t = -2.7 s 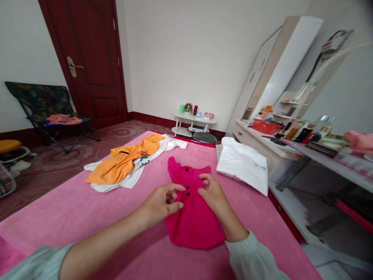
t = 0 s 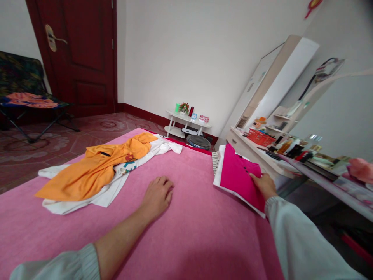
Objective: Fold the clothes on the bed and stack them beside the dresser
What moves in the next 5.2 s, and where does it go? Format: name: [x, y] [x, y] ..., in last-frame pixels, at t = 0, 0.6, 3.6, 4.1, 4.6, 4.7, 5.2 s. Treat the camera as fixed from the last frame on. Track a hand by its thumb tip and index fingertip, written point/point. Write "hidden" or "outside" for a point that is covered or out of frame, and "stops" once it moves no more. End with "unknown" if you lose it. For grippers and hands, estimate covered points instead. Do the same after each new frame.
left hand: [172, 190]/[174, 188] [172, 190]/[175, 188] [170, 194]/[171, 192] [170, 194]/[171, 192] [169, 193]/[173, 189] [170, 193]/[174, 190] [141, 166]/[146, 160]

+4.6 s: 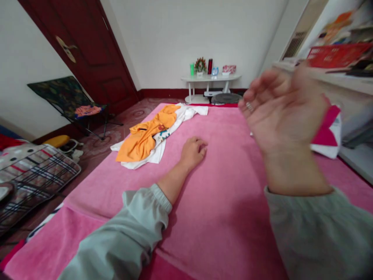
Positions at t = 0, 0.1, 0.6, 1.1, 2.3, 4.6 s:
orange polo shirt with black trim: [146, 135] [146, 135] [146, 135] [145, 131] [232, 151] [195, 165]
left hand: [205, 149]/[208, 146] [206, 149]/[209, 146] [172, 130]/[175, 125] [140, 137]/[132, 131] [212, 152]/[211, 134] [199, 153]/[207, 148]
right hand: [280, 81]/[250, 87] [236, 110]/[228, 115] [217, 144]/[214, 144] [216, 144]/[213, 145] [236, 113]/[221, 119] [232, 138]/[224, 135]

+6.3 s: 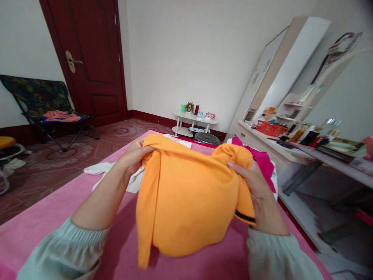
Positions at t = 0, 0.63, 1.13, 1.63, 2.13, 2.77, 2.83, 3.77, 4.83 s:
orange polo shirt with black trim: [191, 198] [189, 182] [188, 186] [187, 194] [187, 195] [187, 186] [189, 183] [188, 185] [178, 216]
left hand: [158, 148]/[155, 136] [177, 183]/[177, 174] [170, 192]/[173, 194] [180, 172]/[177, 158] [188, 161]/[185, 159] [174, 152]/[172, 147] [170, 146]/[168, 137] [150, 215]/[168, 214] [115, 267]/[130, 248]
right hand: [228, 166]/[230, 152] [213, 179]/[215, 169] [214, 176]/[218, 173] [218, 169]/[223, 162] [217, 169]/[216, 167] [228, 162]/[232, 152] [225, 163]/[235, 150] [219, 199]/[210, 190] [224, 269]/[224, 272]

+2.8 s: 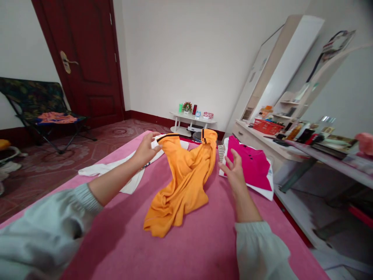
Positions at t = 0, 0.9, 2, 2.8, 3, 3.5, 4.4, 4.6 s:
orange polo shirt with black trim: [184, 183] [182, 185] [171, 217] [184, 204] [181, 203] [179, 204] [175, 217] [174, 217]
left hand: [165, 147]/[163, 137] [144, 217]/[162, 215] [105, 271]/[121, 251] [181, 184]/[182, 174] [181, 183]/[181, 173] [181, 183]/[182, 173] [169, 173]/[178, 165] [165, 172]/[172, 171]
right hand: [220, 162]/[230, 150] [214, 198]/[205, 190] [217, 269]/[217, 271] [216, 175]/[214, 171] [202, 164]/[199, 161] [193, 161]/[195, 160] [203, 185]/[193, 174] [205, 184]/[201, 183]

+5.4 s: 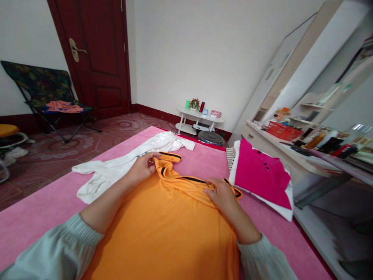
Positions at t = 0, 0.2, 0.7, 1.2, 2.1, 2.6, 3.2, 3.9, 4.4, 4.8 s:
orange polo shirt with black trim: [169, 229] [169, 230] [166, 228] [177, 218] [177, 222] [180, 221] [176, 224] [178, 223] [180, 220] [181, 214]
left hand: [158, 164]/[162, 158] [154, 167]/[161, 160] [150, 162]/[155, 165] [167, 164]/[170, 153] [164, 172]/[164, 164] [173, 183]/[177, 175] stops
right hand: [208, 187]/[205, 180] [212, 191]/[211, 190] [231, 195]/[231, 196] [218, 178]/[219, 166] [218, 188]/[216, 183] [230, 191]/[231, 188] [213, 195]/[211, 184] [266, 198]/[258, 190] [220, 174]/[219, 166] [226, 165]/[225, 165]

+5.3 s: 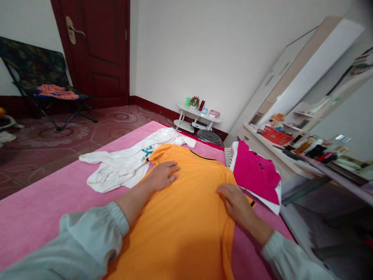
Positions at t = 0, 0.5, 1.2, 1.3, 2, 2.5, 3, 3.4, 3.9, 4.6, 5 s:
orange polo shirt with black trim: [180, 212] [183, 216] [180, 212] [180, 212] [179, 212] [179, 212] [177, 214] [175, 207] [179, 201] [182, 203] [181, 203]
left hand: [178, 175]/[181, 169] [178, 176]/[181, 170] [175, 174]/[178, 169] [172, 171]/[176, 166] [170, 165]/[173, 166] [175, 165]/[170, 156] [164, 153]/[166, 155] [169, 140]/[166, 137] [164, 133]/[167, 132] [186, 151]/[185, 149] [191, 160]/[191, 154]
right hand: [226, 196]/[216, 192] [253, 238]/[247, 243] [196, 184]/[196, 176] [192, 184]/[193, 176] [195, 186]/[193, 179] stops

